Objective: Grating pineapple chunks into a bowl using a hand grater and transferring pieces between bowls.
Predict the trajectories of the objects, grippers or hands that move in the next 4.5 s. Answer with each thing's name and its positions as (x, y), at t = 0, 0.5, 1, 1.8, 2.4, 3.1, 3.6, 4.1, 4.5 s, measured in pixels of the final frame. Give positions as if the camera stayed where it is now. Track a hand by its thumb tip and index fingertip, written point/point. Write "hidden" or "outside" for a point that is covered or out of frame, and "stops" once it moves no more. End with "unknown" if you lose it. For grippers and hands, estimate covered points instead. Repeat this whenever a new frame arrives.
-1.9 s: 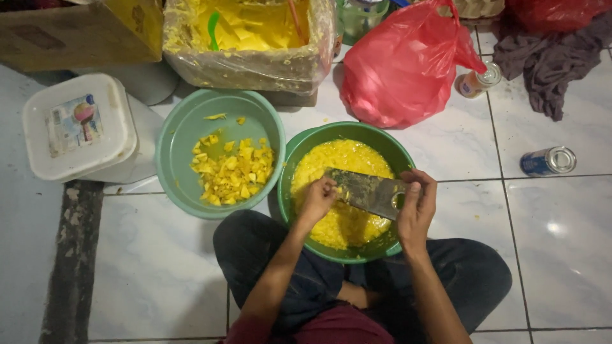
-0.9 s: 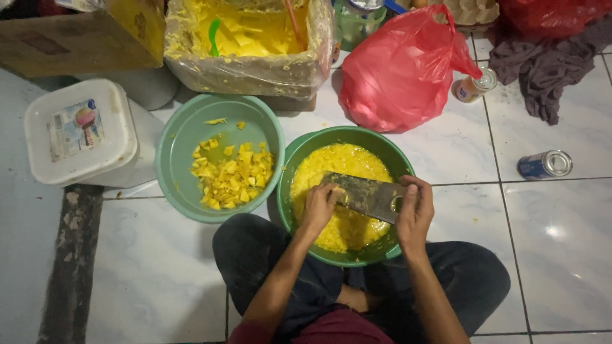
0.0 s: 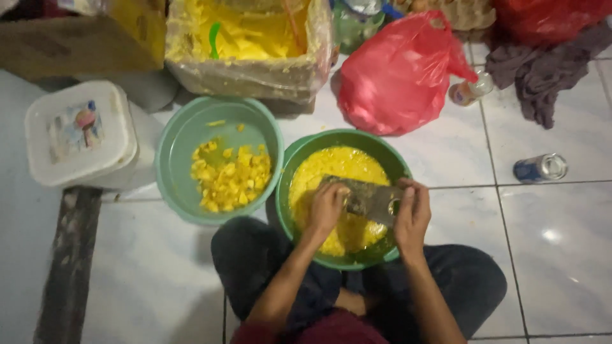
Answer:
yellow pineapple chunk: (342, 194) (344, 192) (345, 193) (352, 194) (354, 191) (354, 197) (354, 198) (356, 188) (352, 197)
left hand: (344, 190)/(347, 192) (337, 190)/(341, 188) (344, 192)/(342, 192) (349, 196)/(353, 190) (351, 191)/(355, 184) (351, 199)/(354, 192) (350, 201)/(354, 195) (353, 183)/(359, 179) (347, 200)/(352, 191)

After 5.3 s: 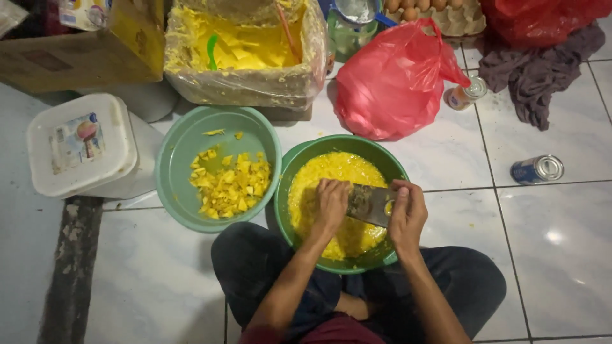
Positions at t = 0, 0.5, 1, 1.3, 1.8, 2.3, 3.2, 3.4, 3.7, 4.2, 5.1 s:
left hand: (348, 186)/(351, 185) (353, 179)/(354, 180) (346, 222)/(346, 227) (314, 215)/(316, 216) (343, 199)/(339, 191) (352, 201)/(343, 193) (342, 192)/(342, 189) (342, 197)/(343, 195) (334, 204)/(337, 206) (349, 219)/(349, 228) (335, 191)/(336, 190)

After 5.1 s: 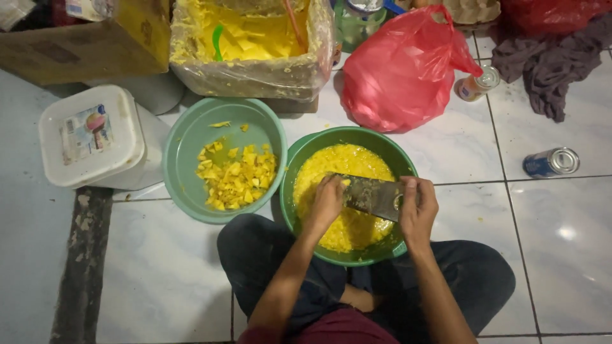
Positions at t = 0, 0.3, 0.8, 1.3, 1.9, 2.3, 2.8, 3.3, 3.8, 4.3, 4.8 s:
yellow pineapple chunk: (345, 183) (347, 186) (357, 189) (358, 191) (356, 192) (344, 190) (354, 194) (361, 189) hidden hidden hidden
left hand: (341, 185)/(342, 183) (343, 186)/(345, 189) (355, 193)/(352, 198) (358, 191)/(356, 195) (356, 198)/(355, 191) (339, 191)/(342, 187) (351, 193)/(350, 190) (358, 187)/(359, 188) (360, 191)/(357, 194) (313, 182)/(315, 186) (318, 175)/(312, 172)

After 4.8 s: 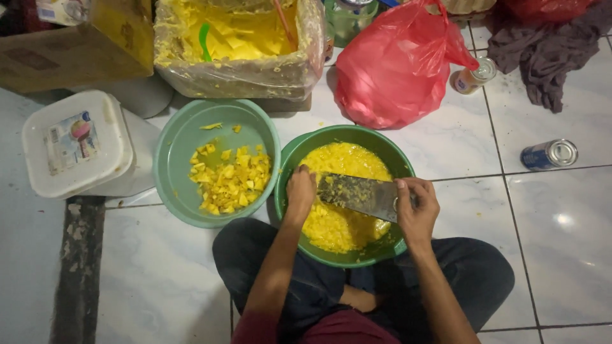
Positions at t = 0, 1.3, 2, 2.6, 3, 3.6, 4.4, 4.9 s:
yellow pineapple chunk: hidden (362, 186) (353, 186) (344, 193) (346, 196) (346, 196) (344, 195) (354, 195)
left hand: (313, 175)/(307, 171) (360, 188)/(364, 177) (352, 189)/(352, 182) (343, 195)/(344, 189) (343, 198)/(342, 198) (340, 195)/(339, 198) (346, 195)/(343, 198) (358, 197)/(353, 201)

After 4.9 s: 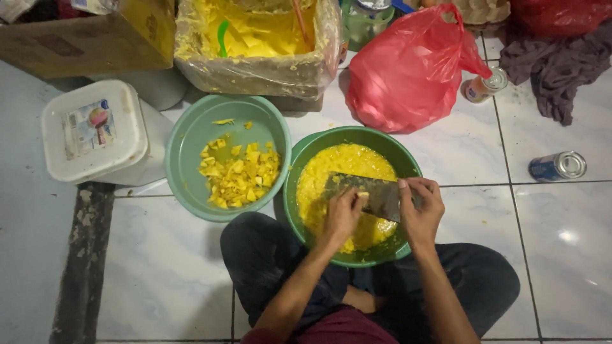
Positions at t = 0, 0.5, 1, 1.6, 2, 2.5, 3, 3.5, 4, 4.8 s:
yellow pineapple chunk: (362, 195) (361, 191) (355, 189) (363, 189) (364, 193) (354, 198) (354, 192) (348, 198) hidden hidden
left hand: (367, 197)/(361, 201) (362, 191)/(362, 195) (358, 193)/(354, 191) (364, 190)/(362, 191) (367, 197)/(361, 195) (352, 194)/(352, 196) (353, 196)/(352, 192) (348, 200)/(347, 190) (236, 177)/(222, 169) (234, 166)/(234, 155)
right hand: (404, 181)/(403, 182) (404, 182)/(401, 183) (403, 181)/(401, 183) (403, 180)/(400, 182) (406, 178)/(400, 180) (404, 179)/(400, 182) (403, 180)/(400, 183) (403, 181)/(401, 184) (409, 182)/(407, 186) (417, 183)/(417, 183)

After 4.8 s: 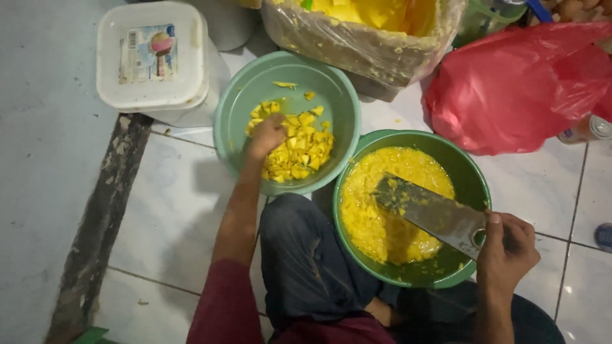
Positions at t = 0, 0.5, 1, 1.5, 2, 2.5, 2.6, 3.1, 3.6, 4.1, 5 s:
yellow pineapple chunk: hidden hidden hidden hidden hidden (338, 127) (369, 161) (417, 207) (396, 192) (424, 210) (390, 193)
left hand: (281, 131)/(284, 118) (296, 170)/(277, 145) (264, 122)/(266, 114) (299, 151)/(295, 145) (311, 130)/(310, 111) (337, 138)/(335, 122) (362, 156)/(364, 150) (409, 212)/(409, 212) (389, 199)/(388, 201) (421, 215)/(417, 222) (390, 203)/(383, 201)
right hand: (494, 218)/(492, 218) (497, 217)/(494, 214) (490, 220)/(489, 220) (490, 219)/(489, 219) (491, 221)/(488, 220) (490, 215)/(488, 216) (482, 212)/(484, 214) (487, 215)/(485, 218) (484, 214)/(482, 216) (479, 212)/(479, 213) (480, 213)/(474, 217)

